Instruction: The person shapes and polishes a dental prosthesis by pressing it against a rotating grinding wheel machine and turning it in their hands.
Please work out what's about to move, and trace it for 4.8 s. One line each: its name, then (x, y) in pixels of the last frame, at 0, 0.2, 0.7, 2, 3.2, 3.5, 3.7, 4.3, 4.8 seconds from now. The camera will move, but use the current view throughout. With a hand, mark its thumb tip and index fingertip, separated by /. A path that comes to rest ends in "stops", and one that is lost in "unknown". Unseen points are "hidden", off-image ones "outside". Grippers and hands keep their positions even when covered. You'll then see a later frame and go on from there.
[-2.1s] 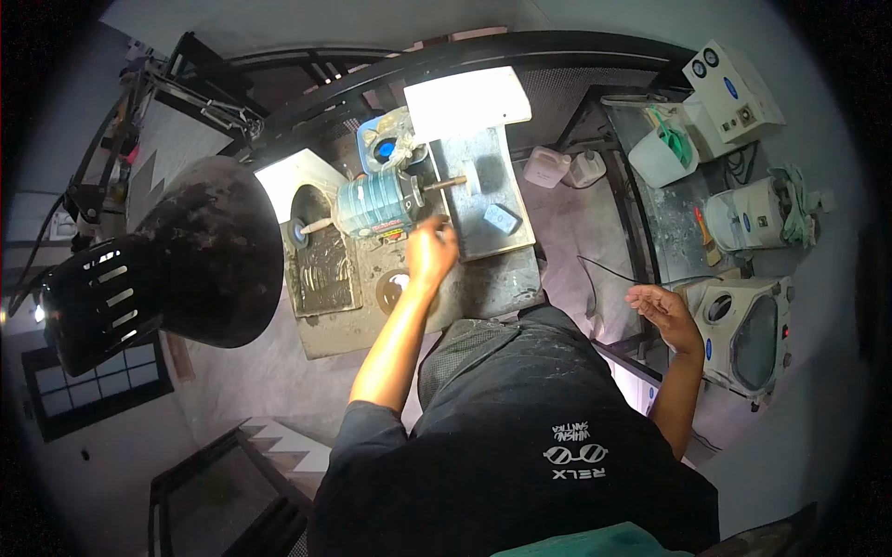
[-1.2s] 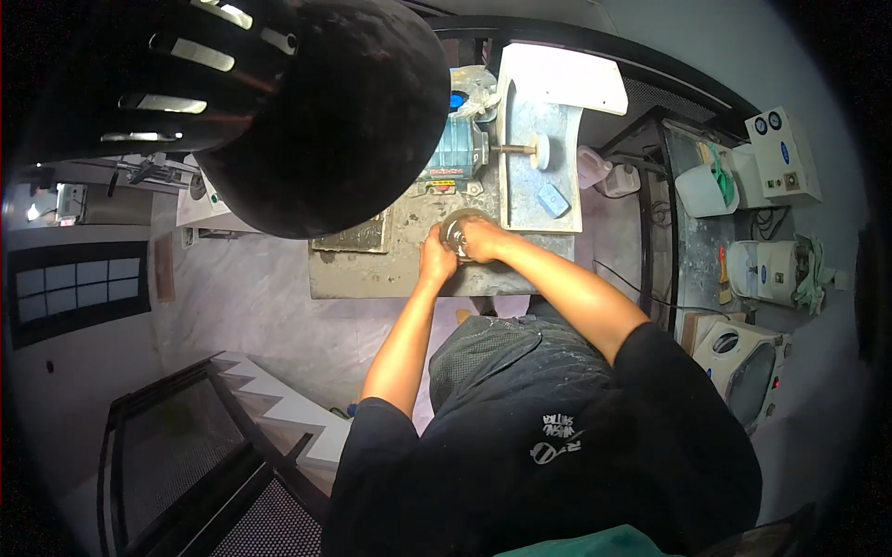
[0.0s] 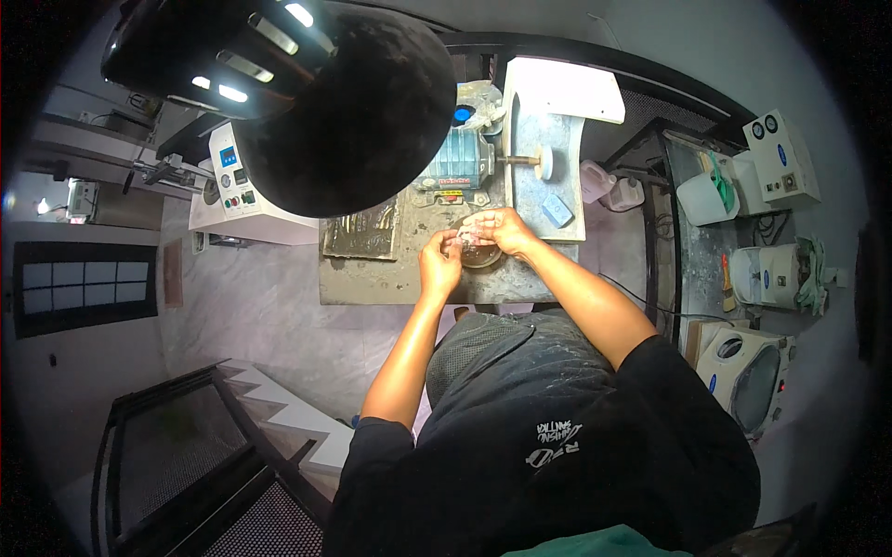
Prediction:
pink dental prosthesis: (467, 240) (468, 234) hidden (464, 238) (456, 230) (475, 219) (503, 211) (533, 197) (533, 193)
blue polishing compound block: (557, 210) (557, 210) (557, 210) (557, 210) (547, 205) (545, 226) (548, 229) stops
left hand: (457, 243)/(451, 232) (459, 242)/(458, 234) (453, 251)/(450, 245) (444, 246)/(433, 237) (449, 234)/(446, 239) (464, 216)/(462, 221) (495, 206)/(493, 210) (520, 184)/(526, 191) (522, 179)/(526, 185)
right hand: (473, 230)/(466, 223) (470, 224)/(462, 219) (466, 252)/(468, 246) (463, 240)/(467, 235) (552, 218)/(554, 204) (556, 230)/(544, 219) (553, 227)/(546, 219) (542, 184)/(540, 187) (544, 178)/(538, 186)

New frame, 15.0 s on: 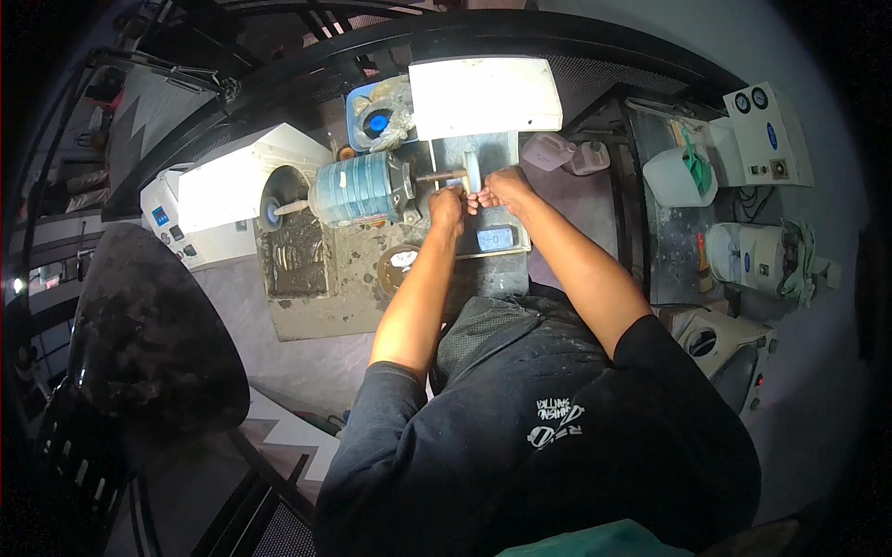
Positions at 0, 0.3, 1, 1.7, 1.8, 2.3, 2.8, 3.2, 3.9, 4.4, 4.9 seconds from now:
left hand: (458, 186)/(469, 187) (457, 184)/(467, 187) (456, 186)/(466, 187) (456, 186)/(464, 191) (456, 186)/(464, 192) (458, 193)/(462, 196) (458, 188)/(462, 194) (452, 181)/(462, 191) (458, 189)/(460, 195) (452, 188)/(451, 193) (454, 194)/(451, 199)
right hand: (485, 179)/(481, 187) (485, 180)/(479, 187) (486, 180)/(480, 186) (483, 183)/(482, 185) (483, 184)/(483, 185) (486, 194)/(483, 192) (486, 194)/(484, 194) (484, 189)/(481, 191) (478, 190)/(480, 192) (474, 191)/(476, 189) (468, 198)/(463, 199)

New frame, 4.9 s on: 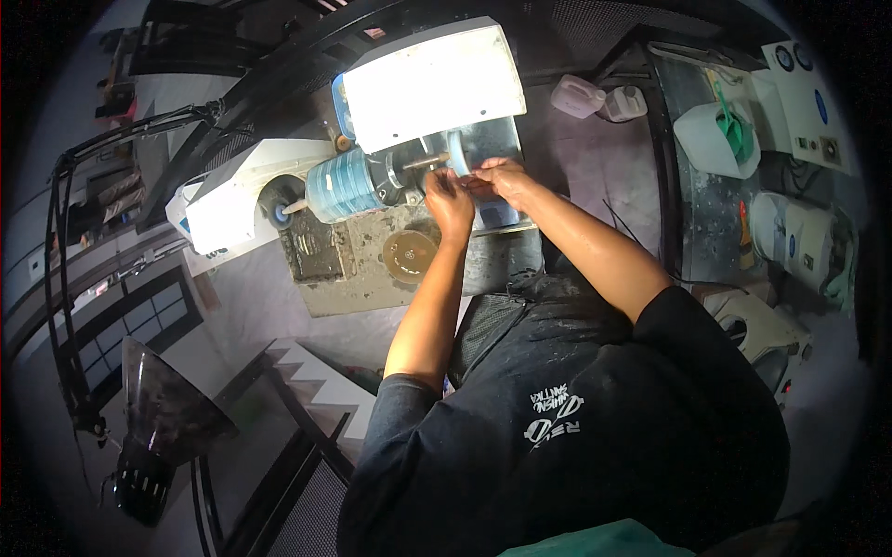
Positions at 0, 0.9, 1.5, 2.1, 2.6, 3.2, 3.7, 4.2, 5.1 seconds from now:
pink dental prosthesis: (467, 180) (465, 195) (435, 237) (366, 328) (353, 372) (362, 362) (378, 301) (393, 295) (470, 201)
black swing-arm desk lamp: (164, 425) (164, 425) (164, 425) (164, 425) (202, 428) (207, 411) (229, 361) (236, 344) (190, 324)
left hand: (452, 172)/(450, 177) (446, 201)/(447, 199) (418, 246)/(416, 235) (359, 338)/(343, 330) (354, 381)/(338, 380) (352, 374)/(341, 362) (367, 316)/(361, 300) (377, 310)/(376, 292) (461, 203)/(462, 196)
right hand: (472, 171)/(468, 172) (478, 192)/(470, 192) (459, 238)/(452, 228) (348, 297)/(326, 259) (194, 514)/(121, 451) (177, 513)/(135, 474) (182, 509)/(85, 424) (180, 503)/(54, 391) (483, 199)/(487, 200)

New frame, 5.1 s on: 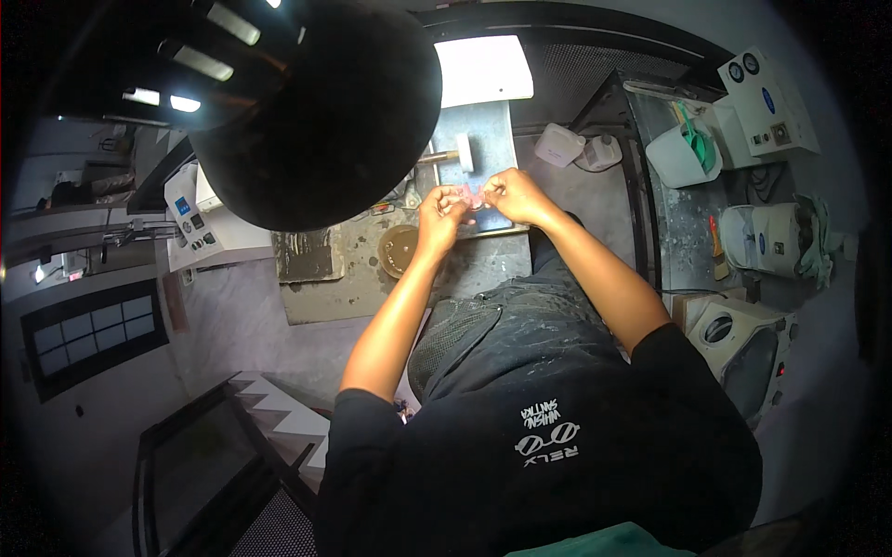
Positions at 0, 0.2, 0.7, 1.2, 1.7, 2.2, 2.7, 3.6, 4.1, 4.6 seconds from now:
pink dental prosthesis: (470, 196) (474, 196) (469, 179) stops
left hand: (463, 197)/(463, 192) (462, 188)/(463, 189) (456, 168)/(461, 169) (451, 168)/(460, 168) (450, 171)/(462, 171) (454, 171)/(463, 172) (449, 172)/(459, 172) (453, 170)/(460, 171) stops
right hand: (482, 195)/(485, 198) (482, 192)/(486, 196) (478, 159)/(475, 164) (478, 161)/(472, 167) (477, 161)/(471, 168) (482, 159)/(475, 168) (478, 164)/(472, 169) (478, 161)/(473, 168) (476, 170)/(473, 175) (477, 165)/(476, 168)

